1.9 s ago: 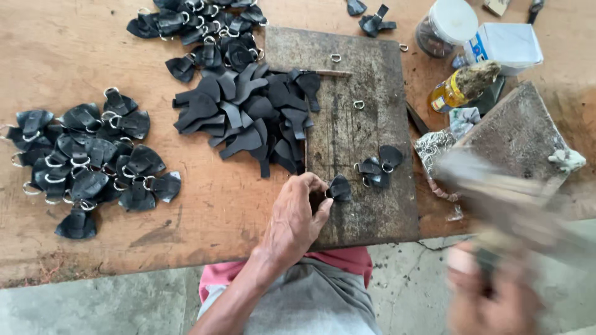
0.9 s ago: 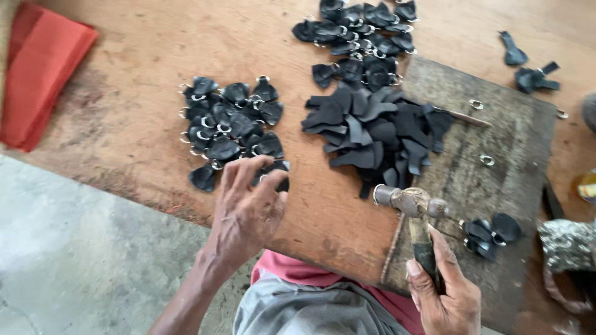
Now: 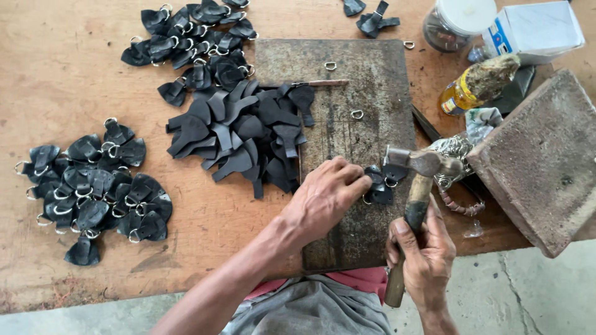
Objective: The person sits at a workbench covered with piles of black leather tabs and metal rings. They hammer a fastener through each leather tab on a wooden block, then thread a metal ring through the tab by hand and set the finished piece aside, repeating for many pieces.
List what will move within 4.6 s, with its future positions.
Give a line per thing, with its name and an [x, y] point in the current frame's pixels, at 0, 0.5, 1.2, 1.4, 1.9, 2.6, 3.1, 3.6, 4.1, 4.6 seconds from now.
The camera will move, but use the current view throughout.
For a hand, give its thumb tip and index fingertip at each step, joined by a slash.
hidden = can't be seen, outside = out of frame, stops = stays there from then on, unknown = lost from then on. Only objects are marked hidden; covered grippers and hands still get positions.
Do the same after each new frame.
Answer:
ball-peen hammer: [416, 207] [393, 228] [443, 230] [524, 277] [500, 265] [339, 214] [371, 209] [430, 197] [419, 198] [409, 206]
black leather tab with D-ring: [372, 176] [332, 205] [334, 204] [334, 202] [334, 201] [163, 219] [147, 204] stops
black leather tab with D-ring: [379, 194] [379, 194] [379, 194] [379, 194] [379, 194] [379, 194] [379, 194] [379, 194] [357, 205] [349, 193]
left hand: [350, 194]/[366, 180] [318, 222]/[325, 208] [326, 218]/[309, 187] [327, 216]/[309, 186] [328, 214]/[304, 186] [183, 224]/[169, 201] [178, 196]/[156, 174] [358, 218]/[364, 196] [336, 205]/[346, 195] [339, 206]/[338, 185]
right hand: [399, 222]/[421, 184] [390, 242]/[394, 204] [445, 260]/[472, 214] [471, 274]/[511, 228] [457, 260]/[506, 218] [337, 229]/[340, 194] [359, 224]/[369, 183] [412, 209]/[430, 173] [402, 210]/[415, 179] [403, 221]/[409, 185]

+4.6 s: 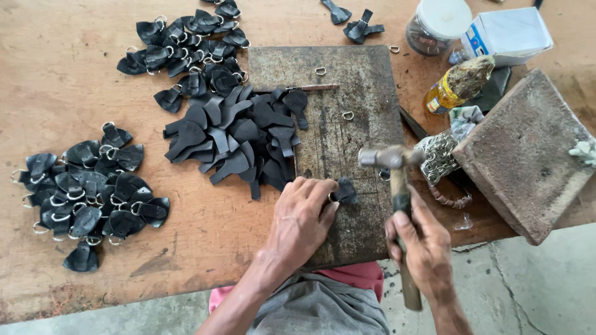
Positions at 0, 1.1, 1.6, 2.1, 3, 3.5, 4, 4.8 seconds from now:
ball-peen hammer: [401, 203] [388, 234] [385, 231] [349, 203] [421, 195] [415, 195] [403, 208] [393, 228]
black leather tab with D-ring: [344, 192] [334, 198] [335, 203] [259, 214] [163, 210] stops
black leather tab with D-ring: [386, 169] [386, 169] [386, 169] [386, 169] [386, 169] [366, 184] [345, 201] [341, 205]
left hand: [335, 205]/[333, 185] [329, 212]/[314, 188] [329, 213]/[313, 186] [262, 232]/[249, 210] [343, 208]/[348, 194] [362, 191]/[371, 179] [330, 215]/[338, 197] [332, 216]/[319, 190]
right hand: [397, 218]/[401, 183] [403, 265]/[419, 221] [394, 249]/[412, 206] [355, 219]/[360, 184] [415, 208]/[425, 180] [401, 214]/[416, 183] [397, 222]/[402, 188] [405, 247]/[418, 197]

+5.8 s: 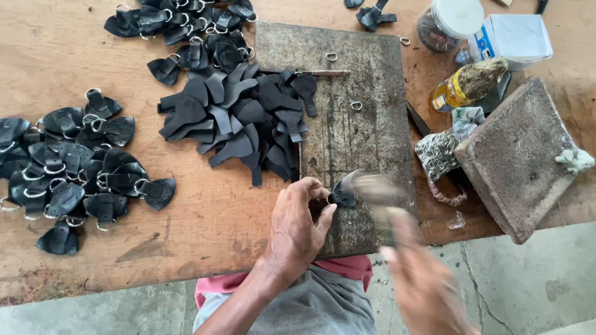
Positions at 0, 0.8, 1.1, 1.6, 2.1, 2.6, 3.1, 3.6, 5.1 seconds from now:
ball-peen hammer: [393, 228] [319, 194] [322, 199] [373, 185] [354, 152] [334, 160] [334, 160] [334, 160] [352, 185]
black leather tab with D-ring: [343, 195] [149, 183] [158, 181] hidden hidden hidden hidden hidden hidden
pile of black leather tabs with D-rings: [74, 169] [74, 169] [74, 169] [62, 163] [67, 167] [62, 151] [9, 145] stops
flat black leather blank: [353, 3] [353, 3] [353, 3] [353, 3] [353, 3] [353, 3] [353, 3] [353, 3] [347, 37]
black leather tab with loose D-ring: [373, 17] [373, 17] [373, 17] [373, 17] [373, 17] [373, 17] [373, 17] [373, 17] [361, 31]
flat black leather blank: [377, 20] [377, 20] [377, 20] [377, 20] [377, 20] [377, 20] [377, 20] [377, 20] [364, 37]
left hand: [331, 208]/[316, 182] [160, 198]/[140, 181] [188, 192]/[171, 162] [177, 192]/[159, 159] [155, 228]/[75, 202] [143, 207]/[66, 154] [116, 191]/[39, 146] [283, 142]/[272, 94] [357, 43]/[359, 34]
right hand: [396, 248]/[414, 208] [321, 215]/[327, 177] [325, 215]/[334, 183] [367, 193]/[371, 163] [332, 169]/[352, 119] [93, 173]/[86, 119] [87, 179]/[69, 132] [319, 171]/[325, 127] [334, 204]/[336, 169]

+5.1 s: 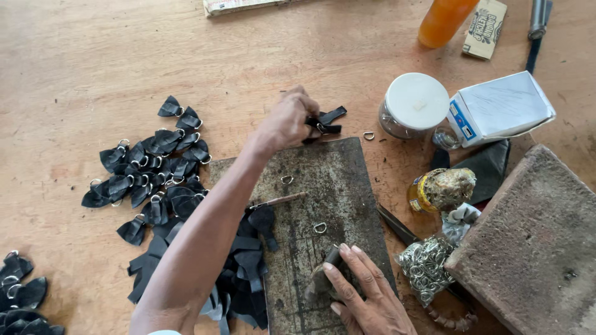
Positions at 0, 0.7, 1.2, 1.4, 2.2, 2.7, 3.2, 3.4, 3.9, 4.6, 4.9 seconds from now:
ball-peen hammer: [343, 290] [383, 278] [402, 299] stops
flat black leather blank: [312, 130] [310, 185] [305, 219] [302, 232] [293, 288] stops
black leather tab with loose D-ring: [323, 124] [313, 185] [310, 313] [302, 315] stops
flat black leather blank: [328, 129] [318, 190] [313, 322] stops
thin wooden-handled awl: [280, 200] [280, 200] [280, 200] [280, 200] [280, 200] [297, 203] [432, 282] [540, 289] [570, 297] [564, 300] [564, 300]
metal D-ring: [287, 180] [287, 180] [287, 180] [287, 180] [294, 178] [298, 215] [303, 260] [306, 280] stops
metal D-ring: [369, 136] [369, 136] [369, 136] [369, 136] [372, 147] [350, 192] [324, 247] [312, 273] stops
metal D-ring: [319, 228] [319, 228] [319, 228] [319, 228] [319, 228] [316, 267] [314, 281] [314, 287] stops
left hand: [326, 132]/[325, 123] [306, 187]/[312, 188] [297, 309]/[318, 280] [304, 264]/[305, 251] [296, 174]/[297, 186] [292, 200]/[289, 190] [399, 276]/[421, 270] [459, 295]/[512, 281] outside/[525, 308] [284, 294]/[286, 281] [298, 314]/[286, 290]
right hand: [332, 305]/[326, 268] [367, 288]/[369, 252] [358, 247]/[354, 222] [368, 162]/[360, 147] [386, 150]/[378, 143] [331, 249]/[315, 244] [437, 291]/[442, 278] [537, 292]/[554, 298] [538, 298]/[576, 290] [333, 304]/[324, 283] [325, 313]/[317, 293]

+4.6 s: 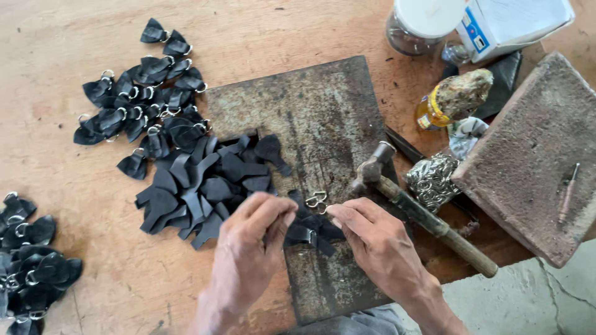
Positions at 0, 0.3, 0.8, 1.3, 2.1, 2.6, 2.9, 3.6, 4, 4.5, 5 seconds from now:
black leather tab with loose D-ring: [312, 234] [310, 231] [307, 233] [317, 241] [311, 238] [309, 234] [308, 235] [313, 221] [314, 216] [316, 212] [318, 209]
left hand: [293, 215]/[294, 203] [306, 238]/[294, 216] [312, 236]/[303, 216] [329, 250]/[327, 231] [322, 246]/[315, 221] [316, 241]/[316, 218] [315, 240]/[303, 224] [305, 226]/[309, 212] [302, 219]/[306, 202] [305, 220]/[296, 199] [290, 207]/[294, 194]
right hand: [340, 224]/[331, 205] [333, 234]/[325, 216] [327, 246]/[327, 218] [339, 233]/[339, 220] [341, 227]/[341, 213] [345, 225]/[336, 219] [330, 240]/[326, 216] [330, 221]/[325, 201] [333, 213]/[328, 196] [334, 210]/[329, 194] [335, 207]/[330, 191]

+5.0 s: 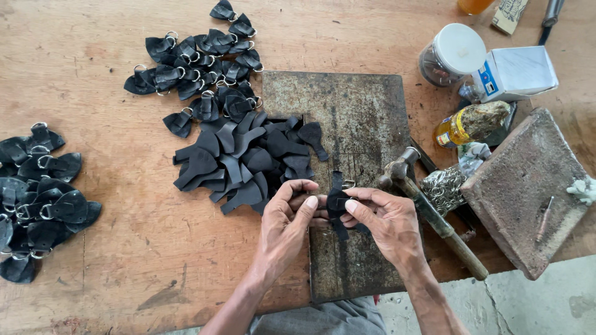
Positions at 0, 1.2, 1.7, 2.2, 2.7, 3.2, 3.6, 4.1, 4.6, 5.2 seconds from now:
pile of flat black leather blanks: [247, 160] [247, 160] [247, 160] [247, 160] [247, 160] [247, 160] [251, 170] [247, 168] [250, 185] [241, 208]
black leather tab with loose D-ring: [337, 204] [333, 215] [334, 227] [335, 236] [317, 183] hidden hidden hidden hidden hidden
left hand: [313, 197]/[316, 187] [331, 219]/[326, 217] [325, 233]/[332, 224] [324, 246]/[328, 233] [263, 181]/[245, 151] [256, 187]/[232, 146] [253, 171]/[234, 141] [241, 153]/[225, 127] [252, 186]/[238, 157] [254, 213]/[239, 183]
right hand: [349, 206]/[345, 192] [345, 218]/[346, 218] [344, 230]/[340, 222] [341, 238]/[341, 232] [321, 184]/[318, 174] [267, 106]/[260, 95] [275, 147]/[262, 133] [264, 149]/[246, 113] [259, 164]/[245, 141] [261, 199]/[265, 159]

